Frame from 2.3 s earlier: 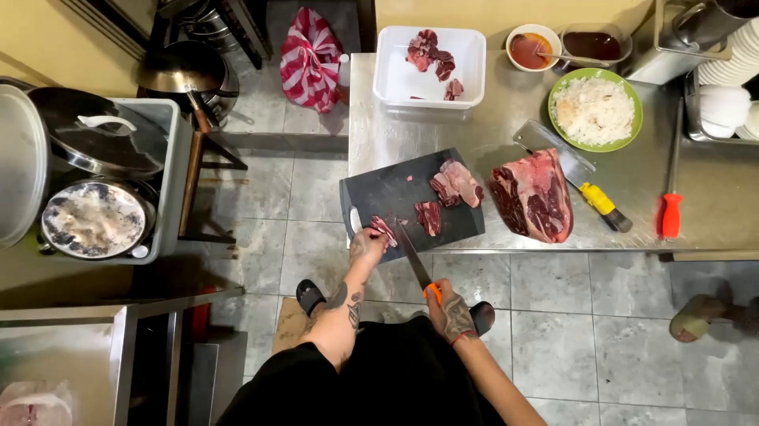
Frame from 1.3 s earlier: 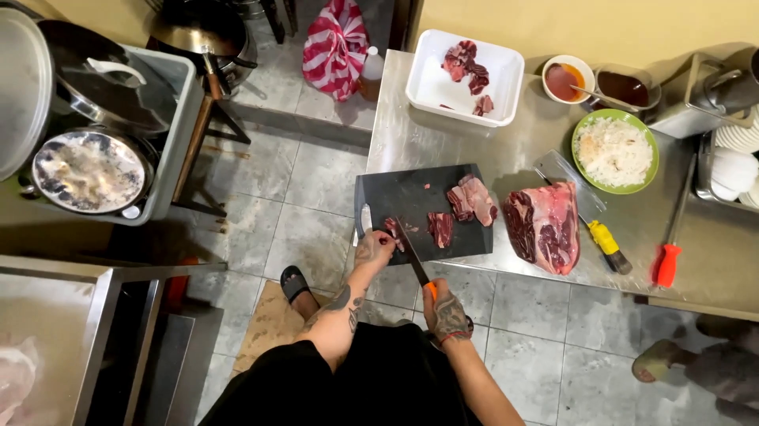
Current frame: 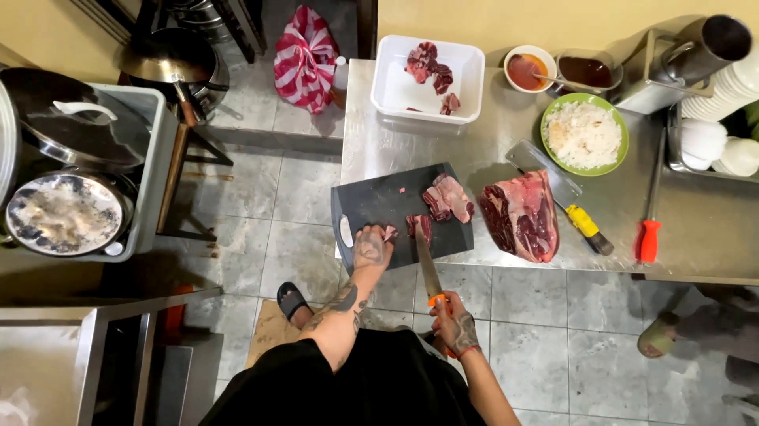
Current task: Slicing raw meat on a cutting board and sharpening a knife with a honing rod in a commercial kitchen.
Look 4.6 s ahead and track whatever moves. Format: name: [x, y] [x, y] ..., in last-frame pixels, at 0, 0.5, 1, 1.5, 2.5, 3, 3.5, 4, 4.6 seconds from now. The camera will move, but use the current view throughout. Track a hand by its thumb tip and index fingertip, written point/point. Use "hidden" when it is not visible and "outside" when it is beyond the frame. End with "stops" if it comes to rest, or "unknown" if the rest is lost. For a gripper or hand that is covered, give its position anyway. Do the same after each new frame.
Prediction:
orange-handled knife: [432, 282] [421, 284] [405, 271] [402, 265] [397, 264] [397, 270] [396, 268] [409, 296] [397, 274]
left hand: [387, 245]/[383, 239] [365, 258]/[382, 251] [386, 251]/[387, 247] [385, 252]/[387, 248] [387, 251]/[388, 250] [389, 250]/[389, 249] [387, 250]/[387, 250] [383, 247]/[388, 244] [379, 255]/[380, 256]
right hand: [439, 297]/[438, 295] [427, 303]/[432, 289] [412, 292]/[412, 270] [411, 289]/[410, 267] [405, 294]/[408, 269] [402, 301]/[405, 277] [400, 295]/[403, 271] [420, 326]/[420, 302] [404, 295]/[404, 272]

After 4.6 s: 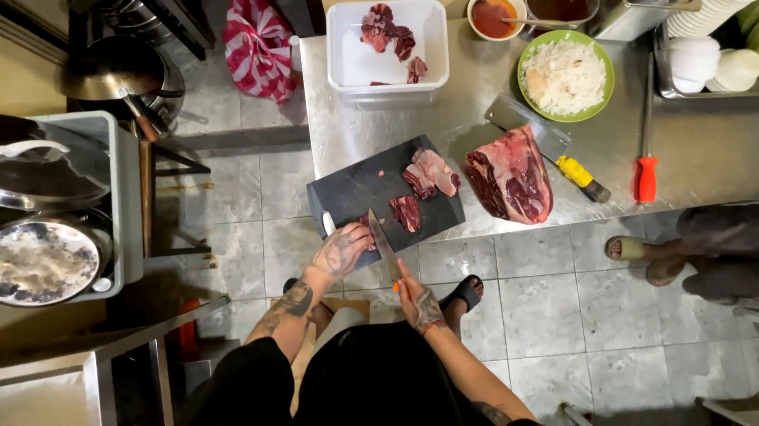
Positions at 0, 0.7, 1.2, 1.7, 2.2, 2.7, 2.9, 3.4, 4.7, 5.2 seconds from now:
orange-handled knife: [389, 260] [375, 253] [374, 252] [371, 250] [400, 279] [391, 262] [377, 254] [370, 250] [370, 260] [368, 260]
left hand: [367, 244]/[368, 244] [355, 249]/[363, 243] [353, 249]/[364, 241] [350, 255]/[359, 246] [348, 243]/[353, 235] [362, 249]/[360, 230] [356, 256]/[360, 247] [351, 251]/[360, 248] [355, 240]/[362, 240] [348, 238]/[356, 238]
right hand: [400, 280]/[396, 256] [386, 274]/[382, 249] [386, 276]/[384, 251] [383, 274]/[380, 249] [417, 304]/[415, 281] [403, 286]/[402, 264] [390, 276]/[387, 254] [381, 272]/[379, 252] [385, 283]/[382, 263] [379, 282]/[377, 262]

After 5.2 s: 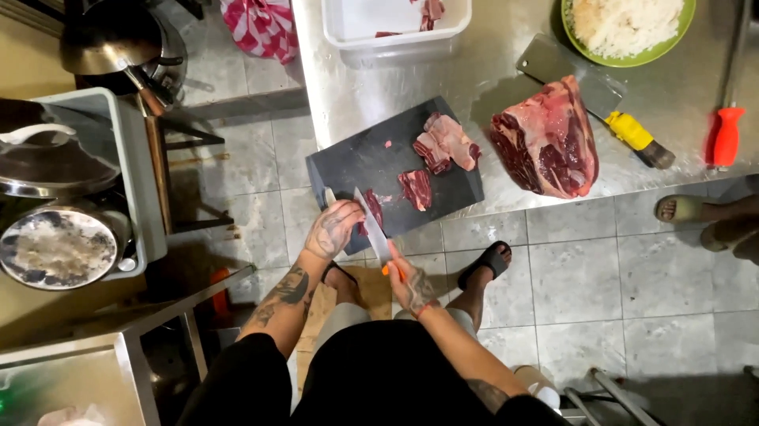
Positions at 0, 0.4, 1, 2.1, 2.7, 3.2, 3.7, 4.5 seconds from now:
orange-handled knife: [378, 241] [405, 280] [387, 242] [368, 232] [476, 268] [490, 267] [500, 264] [397, 226]
small dark red piece of raw meat: [370, 213] [367, 210] [361, 209] [367, 211] [368, 201] [371, 187] [390, 201] [383, 201]
left hand: [354, 218]/[364, 217] [341, 209]/[345, 212] [347, 231]/[348, 229] [348, 232]/[356, 226] [365, 212]/[350, 204] [366, 183]/[359, 182] [439, 253]/[447, 249] [378, 226]/[378, 225]
right hand: [391, 265]/[389, 242] [426, 306]/[417, 280] [403, 265]/[399, 240] [376, 265]/[376, 236] [493, 300]/[490, 269] [500, 304]/[506, 272] [510, 294]/[519, 266] [410, 247]/[406, 228]

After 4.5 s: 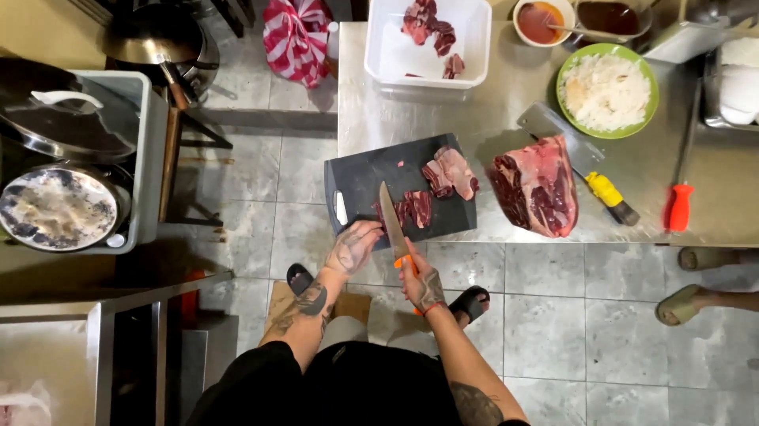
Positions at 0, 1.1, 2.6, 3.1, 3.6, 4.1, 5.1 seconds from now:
orange-handled knife: [397, 239] [400, 241] [405, 255] [410, 261] [406, 255] [394, 240] [378, 219]
left hand: [380, 236]/[379, 235] [377, 237]/[385, 235] [373, 243]/[392, 226] [359, 238]/[376, 226] [369, 235]/[382, 224] [356, 242]/[374, 227] [356, 244]/[373, 224]
right hand: [406, 259]/[404, 242] [413, 265]/[411, 245] [415, 269]/[412, 254] [425, 284]/[423, 263] [420, 273]/[415, 253] [408, 260]/[401, 238] [390, 246]/[389, 223]

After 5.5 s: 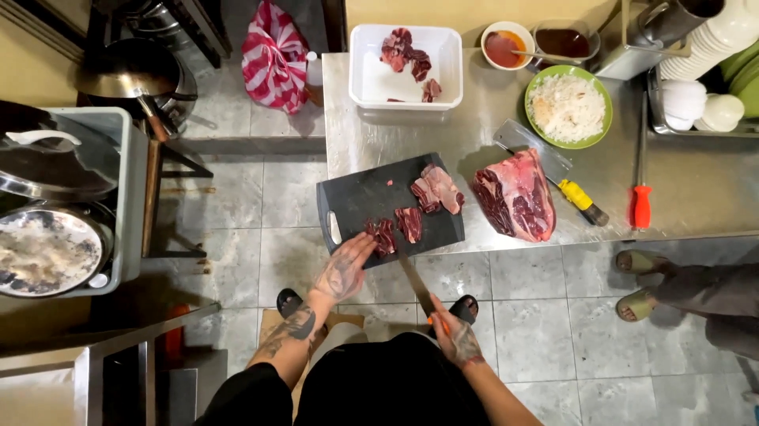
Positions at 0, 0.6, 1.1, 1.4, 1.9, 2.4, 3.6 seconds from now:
orange-handled knife: [420, 292] [396, 254] [434, 262] [465, 278] [497, 268] [467, 277] [380, 260]
small dark red piece of raw meat: [381, 237] [375, 236] [389, 224] [387, 229] [384, 224] [379, 236] [379, 231]
left hand: [358, 269]/[375, 243] [355, 280]/[374, 251] [390, 227]/[391, 213] [382, 227]/[383, 223] [391, 225]/[394, 221] [348, 261]/[360, 258] [360, 252]/[366, 253]
right hand: [434, 317]/[432, 293] [407, 275]/[404, 253] [442, 285]/[445, 268] [469, 300]/[477, 281] [497, 288]/[508, 269] [474, 299]/[481, 279] [396, 277]/[392, 265]

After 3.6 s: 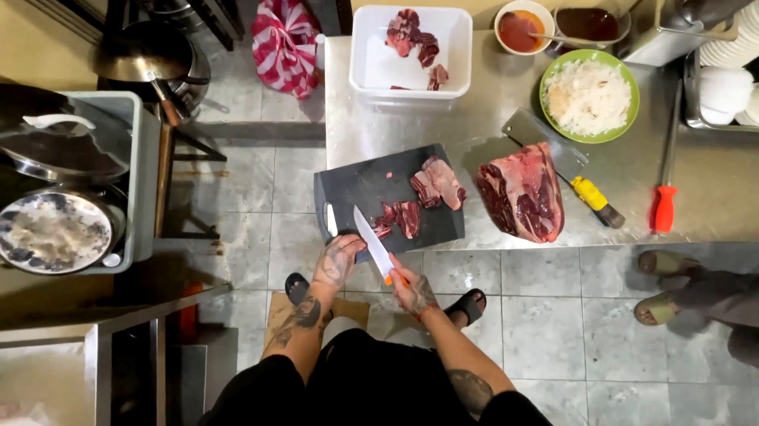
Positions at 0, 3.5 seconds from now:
orange-handled knife: [378, 254] [477, 277]
right hand: [393, 273]/[390, 260] [473, 303]/[485, 284]

